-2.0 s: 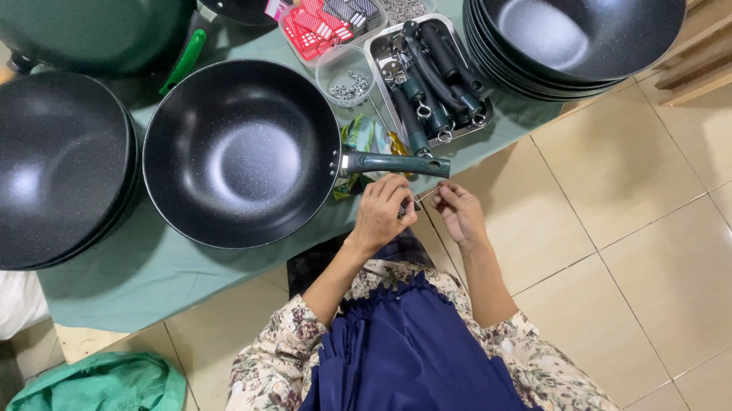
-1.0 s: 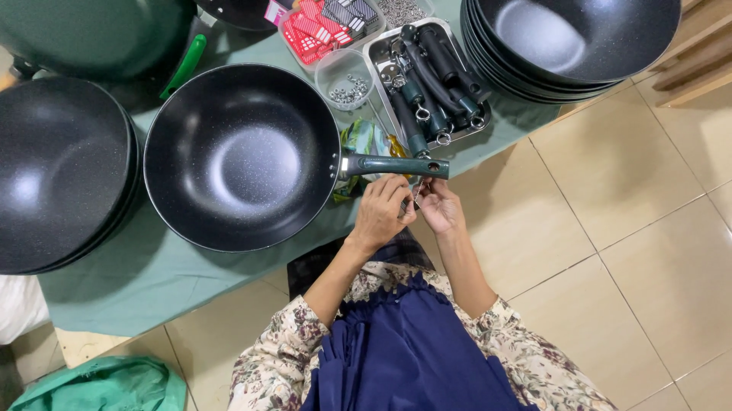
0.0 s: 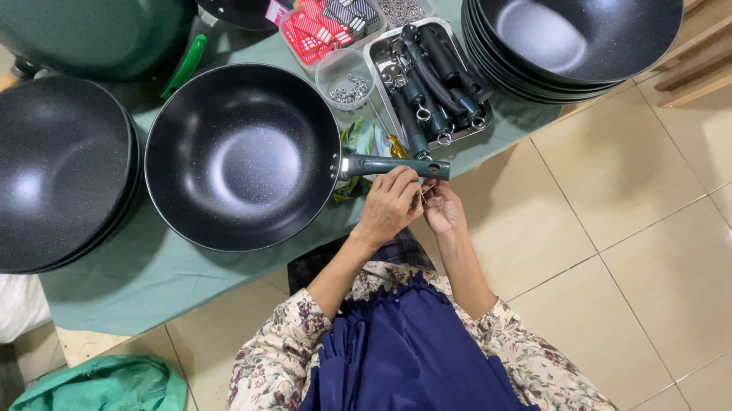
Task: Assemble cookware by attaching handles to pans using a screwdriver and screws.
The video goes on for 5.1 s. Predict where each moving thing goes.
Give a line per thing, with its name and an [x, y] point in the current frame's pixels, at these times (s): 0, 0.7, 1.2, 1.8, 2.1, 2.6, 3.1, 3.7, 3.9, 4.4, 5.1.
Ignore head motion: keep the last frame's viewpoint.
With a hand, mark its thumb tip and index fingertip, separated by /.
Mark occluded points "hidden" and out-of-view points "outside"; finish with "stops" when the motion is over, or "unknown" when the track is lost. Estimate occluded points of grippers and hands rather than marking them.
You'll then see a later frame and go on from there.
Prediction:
black striped tag with bead chain: [420, 200] [418, 200] hidden hidden hidden [409, 221] hidden hidden hidden [425, 210] [419, 205]
left hand: [415, 192]/[416, 189] [414, 194]/[416, 189] [434, 190]/[433, 186] [432, 193]/[432, 185] [431, 198]/[433, 185] [427, 205]/[432, 189] [423, 200]/[423, 193] [428, 207]/[428, 197] [426, 205]/[429, 195] [429, 202]/[431, 194] [416, 181]/[417, 180]
right hand: [435, 184]/[441, 179] [438, 185]/[443, 172] [439, 204]/[436, 179] [440, 196]/[437, 188] [442, 195]/[439, 191] [435, 196]/[435, 183] [433, 198]/[438, 190] [438, 192]/[433, 183] [438, 196]/[434, 181] [437, 195]/[444, 184] [428, 179]/[428, 176]

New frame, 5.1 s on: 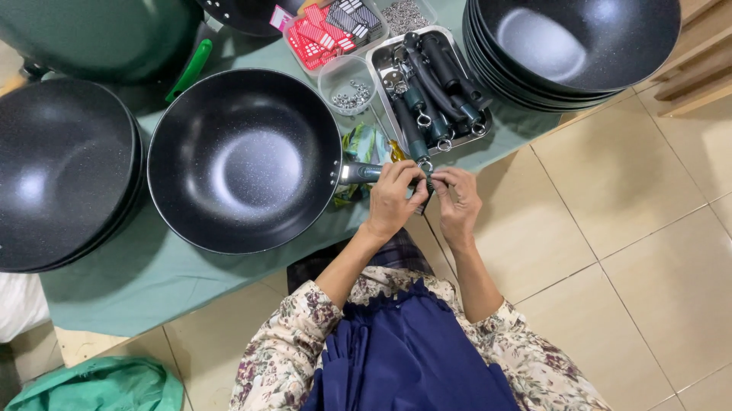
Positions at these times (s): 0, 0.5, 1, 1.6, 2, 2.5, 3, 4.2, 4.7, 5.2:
right hand: [433, 178]/[432, 174] [437, 183]/[436, 182] [439, 181]/[436, 182] [433, 187]/[435, 185] [440, 183]/[437, 180] [432, 182]/[430, 176] [436, 184]/[433, 181] [434, 185]/[445, 172] [432, 183]/[433, 177] [434, 184]/[446, 168]

